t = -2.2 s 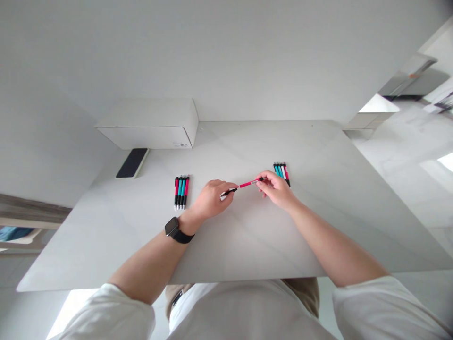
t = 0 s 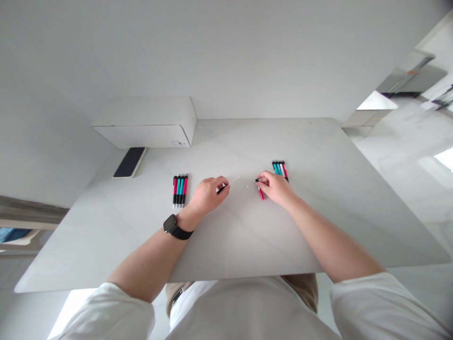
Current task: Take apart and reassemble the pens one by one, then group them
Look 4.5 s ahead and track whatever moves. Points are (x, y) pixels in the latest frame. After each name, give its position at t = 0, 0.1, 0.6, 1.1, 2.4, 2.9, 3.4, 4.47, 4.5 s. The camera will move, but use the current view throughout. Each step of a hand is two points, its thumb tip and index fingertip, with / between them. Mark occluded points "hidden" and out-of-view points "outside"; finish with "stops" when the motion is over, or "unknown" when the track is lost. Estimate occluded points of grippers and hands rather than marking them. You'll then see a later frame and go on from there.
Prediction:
red pen barrel: (260, 190) (261, 189) (262, 188) (255, 185) (249, 189) stops
white ink refill: (233, 181) (233, 182) (234, 181) (234, 181) (240, 189) (243, 185) (250, 179) (241, 186) (241, 186)
right hand: (258, 184)/(258, 181) (258, 183)/(258, 181) (263, 181)/(263, 177) (256, 189)/(253, 181) (251, 189)/(248, 190) (253, 186)/(253, 187) (261, 170)/(263, 173) (239, 175)/(245, 175) (239, 175)/(246, 175)

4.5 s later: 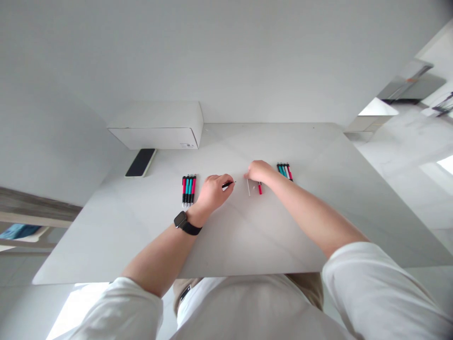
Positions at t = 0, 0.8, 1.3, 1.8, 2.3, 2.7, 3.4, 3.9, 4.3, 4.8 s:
black pen grip section: (228, 185) (228, 184) (225, 183) (234, 188) (243, 194) (248, 187) (246, 186) (247, 187) (247, 187) (251, 184)
silver pen tip: (223, 188) (223, 187) hidden hidden hidden (241, 187) (240, 186) (241, 187) (240, 186) (236, 183)
left hand: (233, 184)/(233, 183) (233, 184)/(233, 182) (230, 182)/(231, 181) (241, 191)/(241, 180) (248, 198)/(250, 187) (240, 190)/(241, 188) (239, 187)/(239, 188) (240, 188)/(239, 189) (239, 188)/(239, 189) (235, 184)/(235, 185)
right hand: (245, 176)/(251, 176) (241, 178)/(240, 179) (240, 183)/(238, 184) (251, 180)/(251, 183) (248, 193)/(249, 196) (254, 186)/(255, 190) (252, 188)/(252, 187) (253, 188)/(253, 190) (252, 190)/(252, 187) (255, 187)/(256, 185)

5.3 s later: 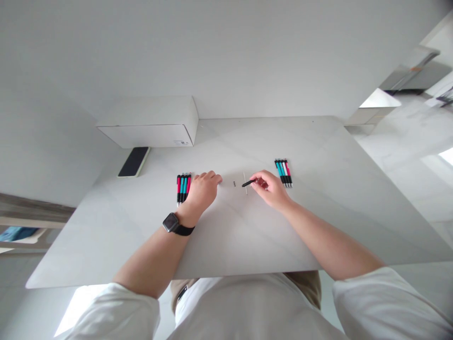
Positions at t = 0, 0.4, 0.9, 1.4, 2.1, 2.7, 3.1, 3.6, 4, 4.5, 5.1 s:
black pen grip section: (248, 183) (246, 186) (231, 184) (229, 183) (227, 182) (227, 182) (227, 182) (227, 182) (227, 182) (224, 184) (248, 177)
silver pen tip: (220, 181) (222, 182) (221, 182) (221, 182) (221, 182) (221, 182) (221, 182) (219, 182) (220, 174) (214, 166) (234, 178)
left hand: (217, 183)/(221, 183) (217, 184)/(223, 182) (212, 176)/(215, 170) (212, 176)/(215, 170) (239, 201)/(243, 200) (240, 212)/(241, 214) (240, 208)/(238, 210) (219, 184)/(220, 179) (220, 177)/(221, 176) (215, 168)/(213, 165) (235, 181)/(233, 179)
right hand: (253, 184)/(251, 181) (252, 184)/(248, 183) (235, 180)/(233, 179) (226, 178)/(227, 177) (254, 169)/(251, 168) (255, 218)/(254, 219) (253, 216)/(255, 219) (253, 217)/(255, 219) (239, 187)/(235, 188) (228, 181)/(225, 182) (254, 179)/(250, 176)

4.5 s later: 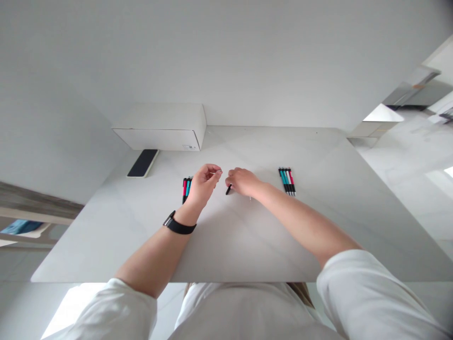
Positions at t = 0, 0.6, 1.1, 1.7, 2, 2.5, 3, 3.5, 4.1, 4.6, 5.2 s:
black pen grip section: (229, 189) (253, 183) (249, 188) (247, 189) (249, 189) (248, 189) (249, 189) (248, 189) (248, 192) (230, 173) (231, 173)
silver pen tip: (220, 171) (239, 184) (241, 188) (242, 189) (241, 189) (241, 189) (241, 189) (241, 189) (239, 194) hidden hidden
left hand: (221, 173)/(220, 170) (240, 187)/(238, 184) (242, 190)/(241, 188) (243, 191)/(241, 190) (242, 191)/(240, 190) (242, 191)/(240, 190) (242, 191)/(240, 190) (242, 191)/(240, 190) (243, 197)/(244, 190) (229, 178)/(231, 178) (230, 178)/(232, 179)
right hand: (233, 186)/(229, 187) (258, 186)/(255, 183) (256, 191)/(253, 188) (255, 192)/(252, 191) (255, 192)/(252, 190) (255, 193)/(254, 191) (254, 194)/(254, 187) (254, 194)/(253, 190) (254, 194)/(251, 191) (255, 190)/(252, 187) (240, 191)/(239, 188)

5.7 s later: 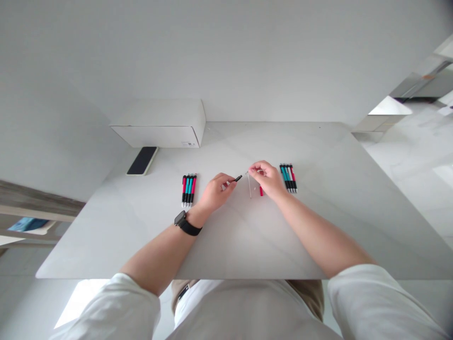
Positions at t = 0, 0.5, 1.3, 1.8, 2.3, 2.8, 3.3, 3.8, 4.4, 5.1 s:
red pen barrel: (261, 189) (261, 189) (261, 189) (261, 189) (261, 189) (261, 189) (261, 189) (261, 189) (261, 187) (262, 180)
black pen grip section: (237, 178) (239, 180) (235, 174) (232, 171) (232, 171) (238, 176) (239, 178) (239, 177) (238, 177) (234, 188)
white ink refill: (250, 186) (250, 186) (250, 186) (250, 182) (250, 176) (255, 163) (251, 168) (246, 173) (245, 172) (244, 187)
right hand: (251, 170)/(250, 170) (247, 173)/(247, 174) (251, 179)/(248, 175) (246, 197)/(243, 197) (251, 177)/(248, 176) (258, 162)/(258, 163) (252, 168)/(250, 168) (249, 172)/(247, 169) (262, 188)/(256, 186) (264, 183)/(260, 184)

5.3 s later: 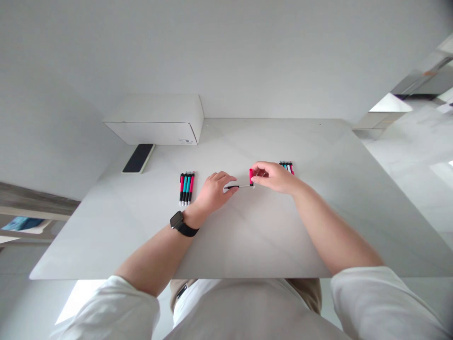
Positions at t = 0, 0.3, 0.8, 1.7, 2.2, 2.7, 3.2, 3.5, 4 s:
red pen barrel: (251, 177) (242, 181) (233, 174) (242, 183) (242, 181) (251, 174) (258, 165) (263, 165) (258, 173)
black pen grip section: (233, 187) (233, 187) (233, 187) (233, 187) (233, 187) (233, 187) (233, 187) (235, 181) (230, 177)
white ink refill: (243, 186) (243, 186) (243, 186) (243, 186) (243, 186) (243, 186) (244, 187) (244, 178) (241, 174)
small white plastic click piece: hidden hidden (254, 186) (248, 174) hidden hidden hidden hidden hidden
left hand: (237, 188)/(238, 182) (243, 189)/(241, 184) (234, 178)/(232, 176) (241, 189)/(241, 188) (241, 188)/(241, 187) (233, 178)/(234, 176) (232, 190)/(233, 186) (231, 184)/(233, 182) (228, 179)/(229, 178)
right hand: (253, 179)/(251, 177) (243, 186)/(242, 185) (255, 190)/(255, 189) (249, 174)/(252, 172) (245, 182)/(246, 176) (252, 168)/(254, 167) (261, 160)/(260, 158) (259, 163)/(258, 160) (252, 174)/(252, 173)

